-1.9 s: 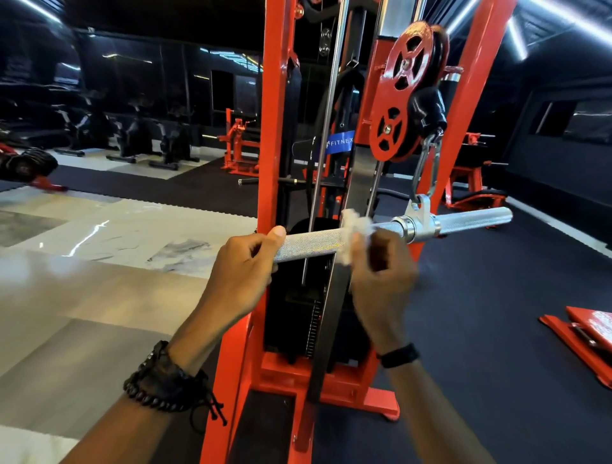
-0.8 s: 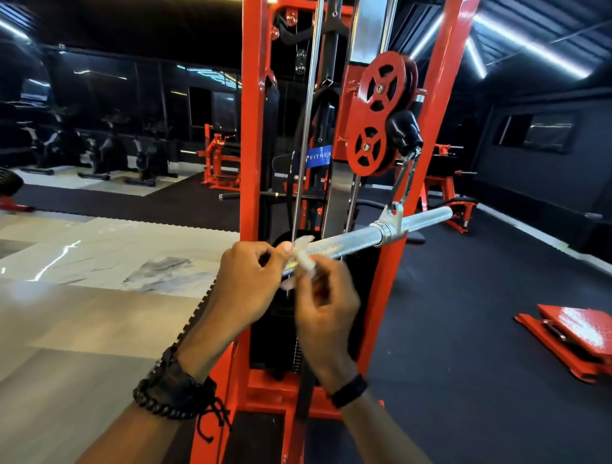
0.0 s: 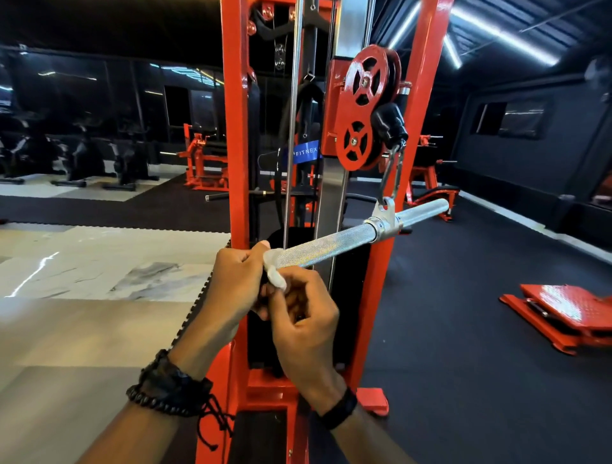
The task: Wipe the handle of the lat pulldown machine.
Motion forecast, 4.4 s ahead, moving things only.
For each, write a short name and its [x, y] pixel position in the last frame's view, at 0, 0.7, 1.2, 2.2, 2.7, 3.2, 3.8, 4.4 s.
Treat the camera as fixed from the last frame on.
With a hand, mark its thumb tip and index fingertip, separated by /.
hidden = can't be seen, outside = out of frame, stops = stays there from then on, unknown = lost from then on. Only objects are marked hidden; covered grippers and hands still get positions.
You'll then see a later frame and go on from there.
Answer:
crumpled white wipe: [274, 268] [455, 219] outside [467, 140] [429, 137] [406, 128] [407, 96] [398, 118]
left hand: [268, 240]/[278, 282] [369, 233]/[367, 206] [550, 182]/[546, 174] [480, 171]/[466, 156] [472, 168]/[467, 157] [434, 133]/[419, 117] [441, 111]/[430, 103] [434, 115]/[404, 113]
right hand: [276, 281]/[277, 274] [472, 219]/[475, 216] outside [471, 140]/[473, 136] [432, 136]/[428, 132] [407, 126]/[406, 122] [410, 97]/[408, 92] [398, 121]/[401, 113]

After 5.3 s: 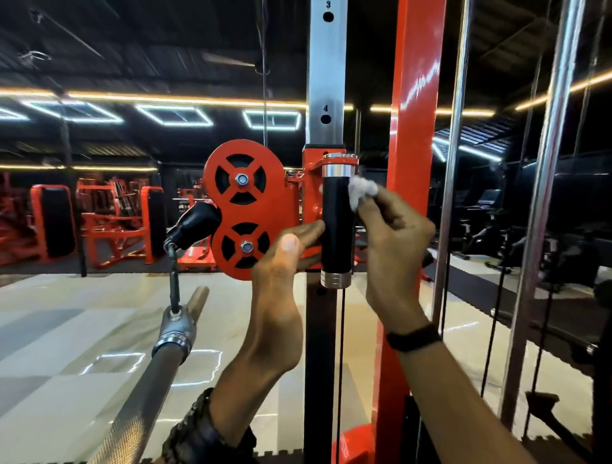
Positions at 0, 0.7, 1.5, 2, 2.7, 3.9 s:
crumpled white wipe: [361, 190] [334, 206] [316, 248] [326, 198] [345, 262] hidden
left hand: [286, 240]/[326, 221] [272, 217]/[310, 210] [310, 249]/[323, 253] [258, 206]/[269, 206] [277, 207]/[311, 205] unknown
right hand: [357, 210]/[358, 194] [342, 201]/[338, 199] [322, 273]/[332, 228] [312, 197]/[320, 191] [347, 257]/[356, 252] unknown

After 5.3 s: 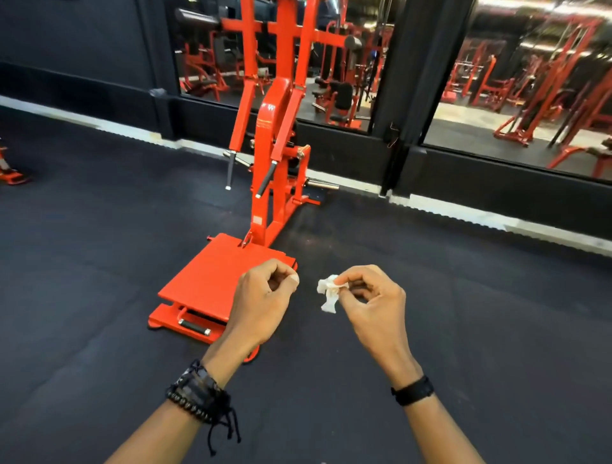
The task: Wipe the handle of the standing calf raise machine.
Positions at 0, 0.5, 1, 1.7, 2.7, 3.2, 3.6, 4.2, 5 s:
crumpled white wipe: [330, 291] [343, 183] [312, 151] [285, 154] [270, 170] [268, 158] [266, 148] [265, 146] [259, 142]
left hand: [292, 278]/[296, 282] [313, 186]/[315, 190] [288, 164]/[289, 169] [267, 171]/[268, 168] [265, 194]/[262, 191] [239, 185]/[247, 186] [241, 178]/[243, 177] [241, 178]/[242, 179] [240, 167]/[241, 170]
right hand: [341, 289]/[336, 284] [345, 179]/[348, 176] [312, 151]/[314, 146] [286, 154]/[286, 149] [272, 170]/[270, 166] [272, 156]/[270, 153] [270, 148]/[265, 144] [267, 145]/[266, 141] [263, 143]/[258, 139]

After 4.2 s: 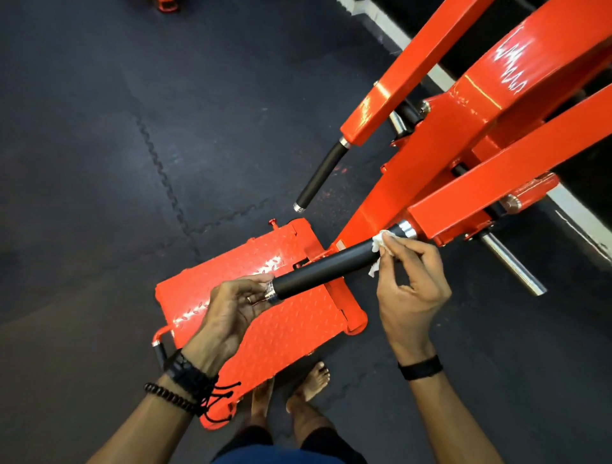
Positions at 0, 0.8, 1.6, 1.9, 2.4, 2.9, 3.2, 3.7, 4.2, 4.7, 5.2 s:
crumpled white wipe: [380, 248] [350, 255] [387, 251] [285, 296] [410, 243] [313, 272] [264, 287] [290, 294] [329, 295] [357, 274] [342, 280]
left hand: [261, 295]/[270, 285] [251, 294]/[263, 286] [251, 304]/[262, 298] [250, 303]/[262, 298] [249, 295]/[256, 288] [249, 296]/[256, 289] [244, 297]/[256, 290] [250, 299]/[257, 289] [259, 302]/[266, 281] [264, 319]/[276, 289] [265, 318]/[273, 290]
right hand: [391, 248]/[393, 235] [366, 262]/[355, 243] [401, 249]/[396, 233] [291, 297]/[284, 286] [426, 251]/[422, 234] [316, 277]/[312, 262] [280, 291]/[270, 281] [306, 300]/[296, 288] [330, 291]/[330, 296] [340, 278]/[334, 276] [333, 282]/[335, 275]

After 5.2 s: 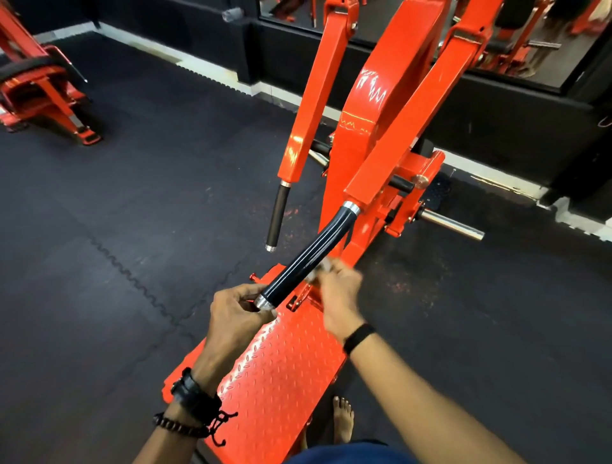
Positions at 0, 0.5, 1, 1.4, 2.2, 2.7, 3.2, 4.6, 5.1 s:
crumpled white wipe: [320, 268] [332, 255] [353, 218] [274, 278] [319, 271] [309, 265] [299, 259] hidden [312, 255]
left hand: [277, 315]/[275, 288] [276, 316]/[275, 288] [278, 317]/[275, 292] [280, 314]/[255, 284] [282, 316]/[256, 279] [283, 315]/[259, 278] [283, 316]/[256, 279] [285, 311]/[260, 280] [285, 315]/[287, 296]
right hand: [315, 273]/[313, 265] [314, 273]/[313, 257] [354, 218]/[356, 211] [279, 288]/[274, 289] [303, 241]/[323, 243] [317, 235]/[322, 234] [306, 243]/[317, 241] [278, 295]/[281, 299] [313, 279]/[306, 268]

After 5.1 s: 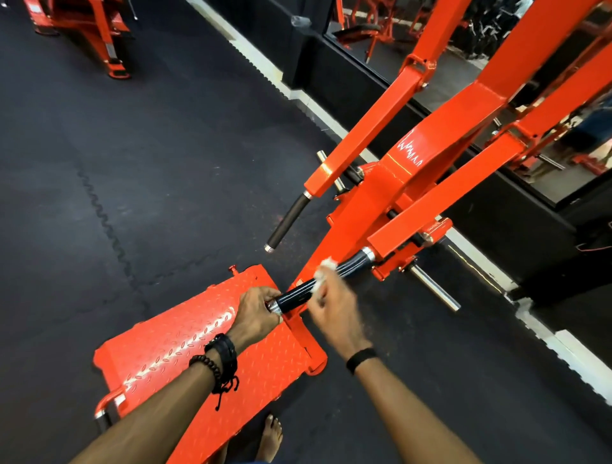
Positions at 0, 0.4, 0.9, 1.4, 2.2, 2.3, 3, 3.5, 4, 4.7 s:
crumpled white wipe: [324, 273] [368, 264] [356, 286] [344, 288] [316, 315] [276, 341] [140, 435] [67, 445] [77, 457] [111, 418]
left hand: [276, 320]/[285, 303] [277, 321]/[286, 306] [281, 313]/[290, 305] [307, 319]/[306, 298] [277, 368]/[277, 340] [242, 406]/[244, 375] outside outside/[2, 429] [53, 403]/[65, 404] [97, 405]/[102, 405]
right hand: [317, 296]/[314, 283] [344, 285]/[343, 280] [355, 299]/[353, 291] [344, 297]/[342, 292] [306, 328]/[309, 326] [274, 350]/[276, 349] [137, 442]/[137, 433] [61, 456]/[80, 445] [74, 455]/[82, 451] [104, 417]/[108, 416]

